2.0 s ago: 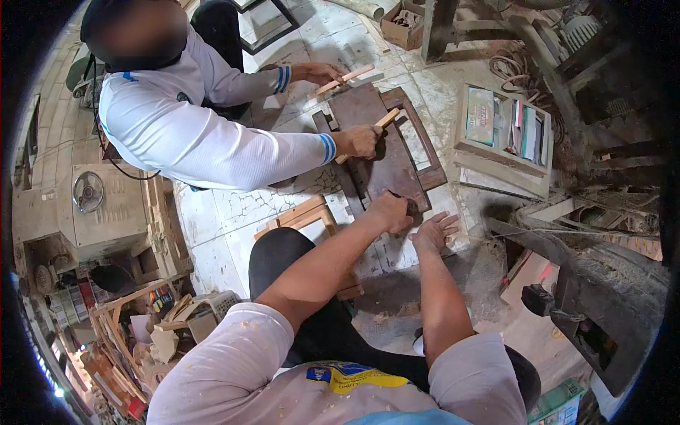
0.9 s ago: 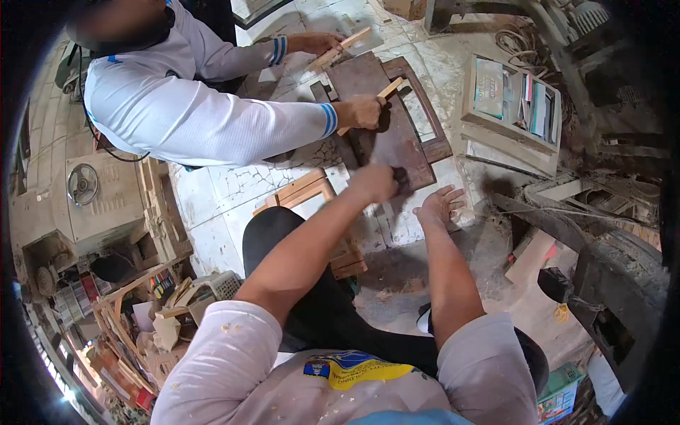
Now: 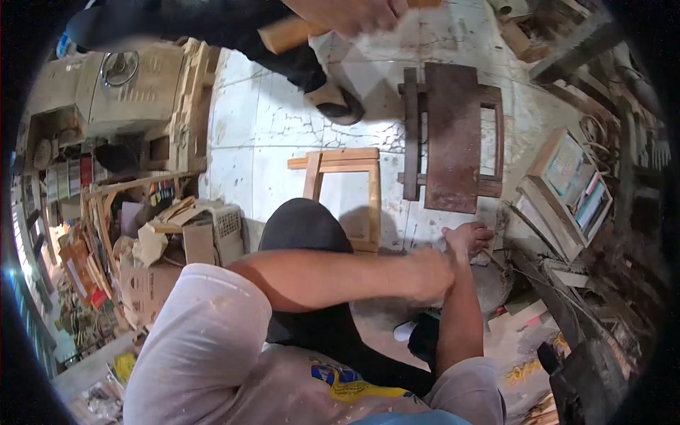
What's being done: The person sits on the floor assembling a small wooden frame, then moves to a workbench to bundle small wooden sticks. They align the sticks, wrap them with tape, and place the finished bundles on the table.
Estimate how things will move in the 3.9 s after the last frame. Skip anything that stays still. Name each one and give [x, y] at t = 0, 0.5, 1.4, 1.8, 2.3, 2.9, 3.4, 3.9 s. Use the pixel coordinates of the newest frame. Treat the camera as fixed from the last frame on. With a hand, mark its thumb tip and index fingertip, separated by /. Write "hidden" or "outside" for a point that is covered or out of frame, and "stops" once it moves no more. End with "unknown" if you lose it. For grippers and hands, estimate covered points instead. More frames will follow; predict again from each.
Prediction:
light wooden frame: [342, 200] [342, 200] [338, 202] [369, 169] [459, 136] stops
left hand: [435, 292]/[436, 277] [367, 288]/[360, 273] [310, 219]/[302, 217] [341, 199]/[334, 196] [436, 144]/[420, 141] [461, 137]/[435, 130] [327, 293]/[320, 274] [252, 368]/[246, 339]
right hand: [447, 230]/[487, 225] [407, 244]/[432, 234] [364, 230]/[375, 228] [413, 205]/[424, 202] [492, 158]/[499, 154] [491, 164]/[503, 159] [385, 329]/[394, 322] outside

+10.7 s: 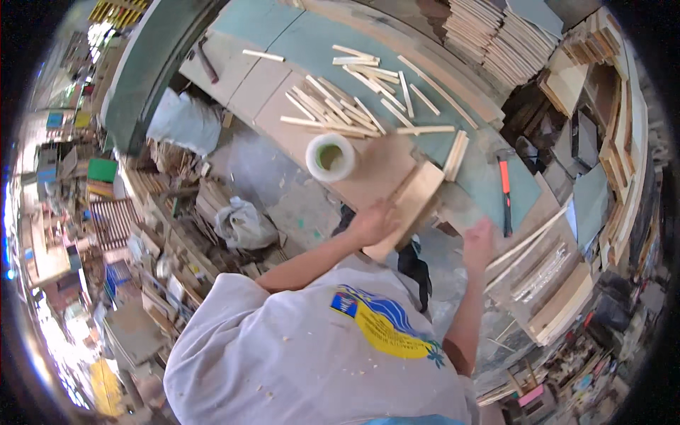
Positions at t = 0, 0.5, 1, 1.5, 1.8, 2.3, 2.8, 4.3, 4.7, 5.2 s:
roll of clear tape: [330, 158] [337, 158] [266, 103] [264, 88] stops
bunch of small wooden sticks: hidden hidden hidden [381, 141] [405, 170] [416, 185] [413, 174] [417, 211] [424, 220] [435, 224]
left hand: [394, 223]/[390, 208] [329, 149]/[336, 136] [256, 100]/[256, 85] [312, 106]/[318, 97] [347, 130]/[353, 126] [366, 119]/[369, 111] [414, 137]/[426, 142] [426, 188]/[431, 180] [430, 200]/[439, 197] [436, 211]/[453, 199]
right hand: [470, 231]/[485, 220] [400, 210]/[424, 189] [374, 147]/[373, 134] [385, 154]/[388, 146] [391, 181]/[397, 174] [405, 194]/[411, 179] [408, 199]/[425, 185] [403, 229]/[415, 226] [407, 224]/[421, 230] [416, 226]/[433, 232]

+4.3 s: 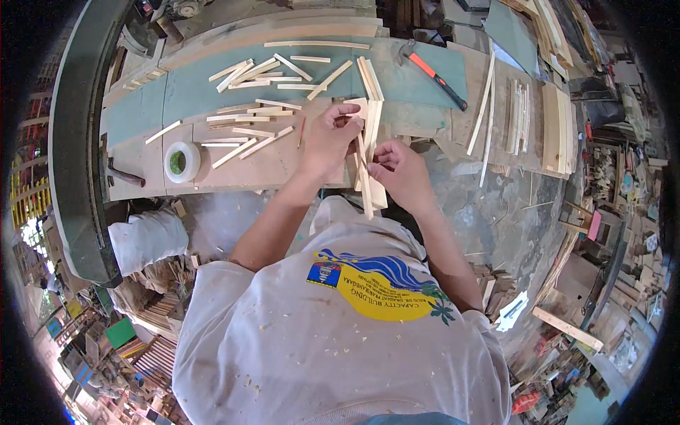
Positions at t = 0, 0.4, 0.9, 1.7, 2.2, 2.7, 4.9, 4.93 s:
bunch of small wooden sticks: [369, 143] [379, 145] [388, 137] [400, 119] [396, 117] [324, 129] [247, 156] [248, 156]
left hand: [359, 120]/[358, 112] [369, 125]/[375, 117] [377, 126]/[383, 106] [396, 100]/[397, 91] [389, 106]/[387, 95] [315, 93]/[325, 87] [235, 158]/[243, 147] [236, 157]/[244, 147]
right hand: [370, 166]/[378, 156] [371, 160]/[386, 155] [376, 154]/[394, 147] [396, 138]/[409, 130] [401, 139]/[407, 130] [328, 162]/[339, 148] [263, 166]/[263, 156] [263, 167]/[263, 156]

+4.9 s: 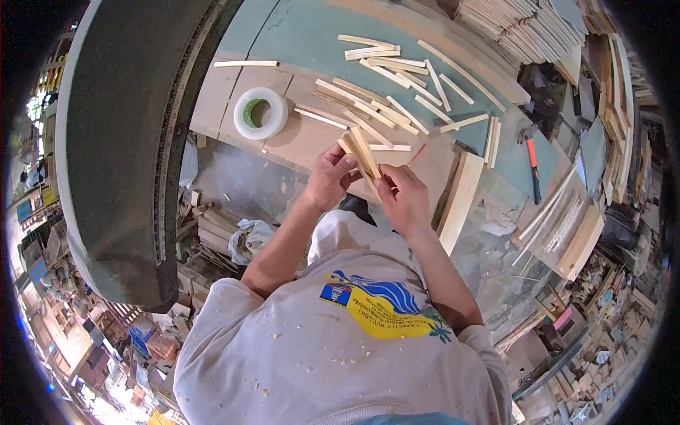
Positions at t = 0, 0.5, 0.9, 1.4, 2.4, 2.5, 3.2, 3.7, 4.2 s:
bunch of small wooden sticks: [363, 159] [362, 163] [360, 154] [360, 158] [433, 177] [453, 184] [457, 205] [466, 196] [458, 193]
thin wooden stick: hidden hidden hidden hidden hidden hidden [475, 182] [479, 214] [467, 209]
left hand: [351, 154]/[359, 143] [350, 156]/[360, 143] [345, 150]/[356, 134] [348, 151]/[358, 139] [429, 173]/[436, 172] [444, 181]/[448, 185] [450, 207]/[457, 196] [460, 204]/[466, 192] [441, 213]/[445, 207]
right hand: [379, 183]/[382, 170] [378, 188]/[379, 175] [380, 185]/[383, 173] [375, 182]/[381, 174] [431, 196]/[434, 197] [444, 203]/[448, 205] [472, 199]/[473, 201] [464, 226]/[463, 225] [477, 212]/[476, 208]

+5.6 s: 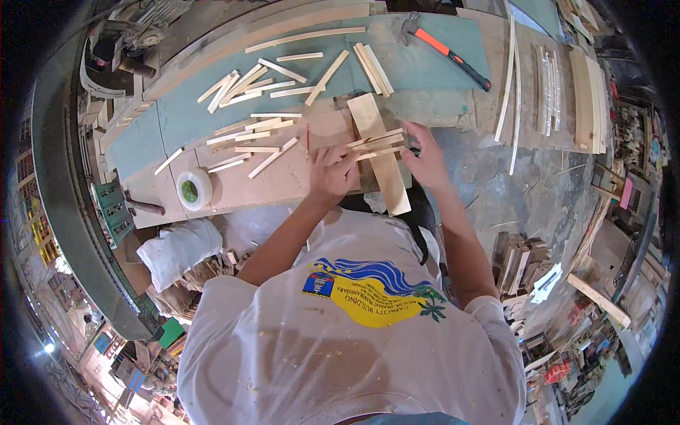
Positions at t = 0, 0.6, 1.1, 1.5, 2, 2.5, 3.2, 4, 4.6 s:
thin wooden stick: [380, 153] hidden hidden hidden hidden hidden hidden [389, 170] [381, 170]
left hand: [352, 165]/[358, 154] [372, 158]/[378, 136] [373, 157]/[381, 140] [371, 157]/[378, 139] [372, 156]/[379, 138] [373, 156]/[379, 138] [376, 156]/[380, 138] [370, 148]/[378, 137] [347, 121]/[345, 112]
right hand: [403, 151]/[405, 125] [395, 154]/[406, 130] [398, 145]/[403, 139] [398, 142]/[402, 130] [398, 141]/[399, 131] [397, 142]/[399, 131] [404, 139]/[404, 138] [420, 173]/[420, 170] [416, 173]/[416, 169]

